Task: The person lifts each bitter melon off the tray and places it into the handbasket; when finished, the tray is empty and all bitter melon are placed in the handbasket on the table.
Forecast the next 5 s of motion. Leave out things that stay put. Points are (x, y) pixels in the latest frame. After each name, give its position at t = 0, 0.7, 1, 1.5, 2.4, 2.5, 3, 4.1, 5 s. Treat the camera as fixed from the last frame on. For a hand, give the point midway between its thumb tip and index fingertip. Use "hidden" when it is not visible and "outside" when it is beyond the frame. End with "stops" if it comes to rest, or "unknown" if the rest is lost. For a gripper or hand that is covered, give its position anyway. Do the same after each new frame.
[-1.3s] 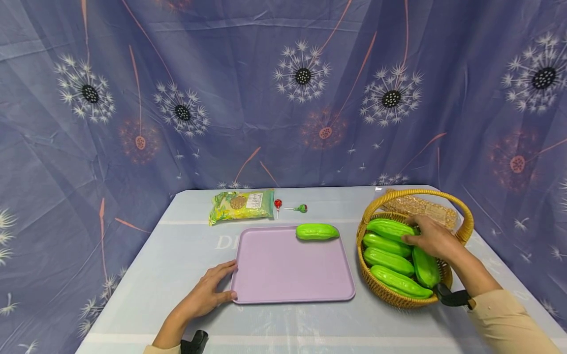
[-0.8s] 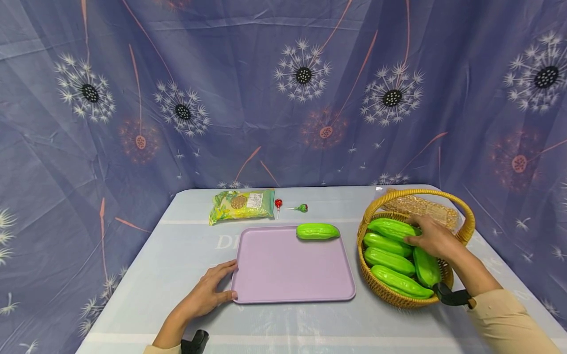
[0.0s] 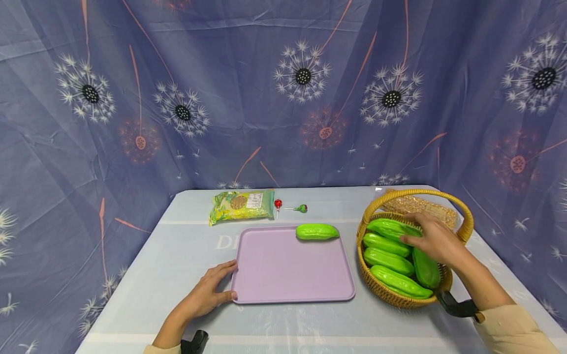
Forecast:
right hand: (404, 228) (389, 238) (371, 243) (342, 245) (313, 236) (313, 235) (309, 230) (309, 232) (304, 237)

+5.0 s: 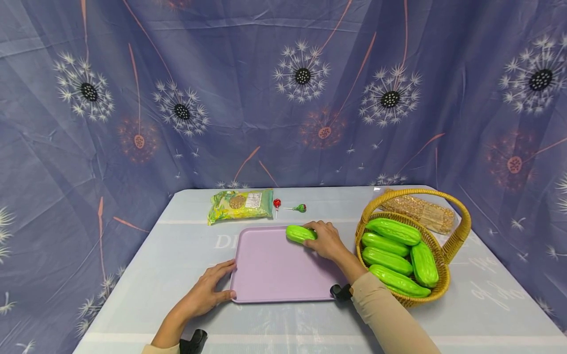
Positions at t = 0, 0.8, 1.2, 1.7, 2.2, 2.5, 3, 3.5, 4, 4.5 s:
green bitter melon: (307, 236) (303, 234) (301, 233) (303, 235) (312, 238) (323, 239) (346, 243) (376, 249) (389, 248) (395, 246)
right hand: (303, 236) (302, 234) (301, 234) (305, 235) (314, 239) (325, 241) (351, 244) (381, 249) (398, 248) (400, 246)

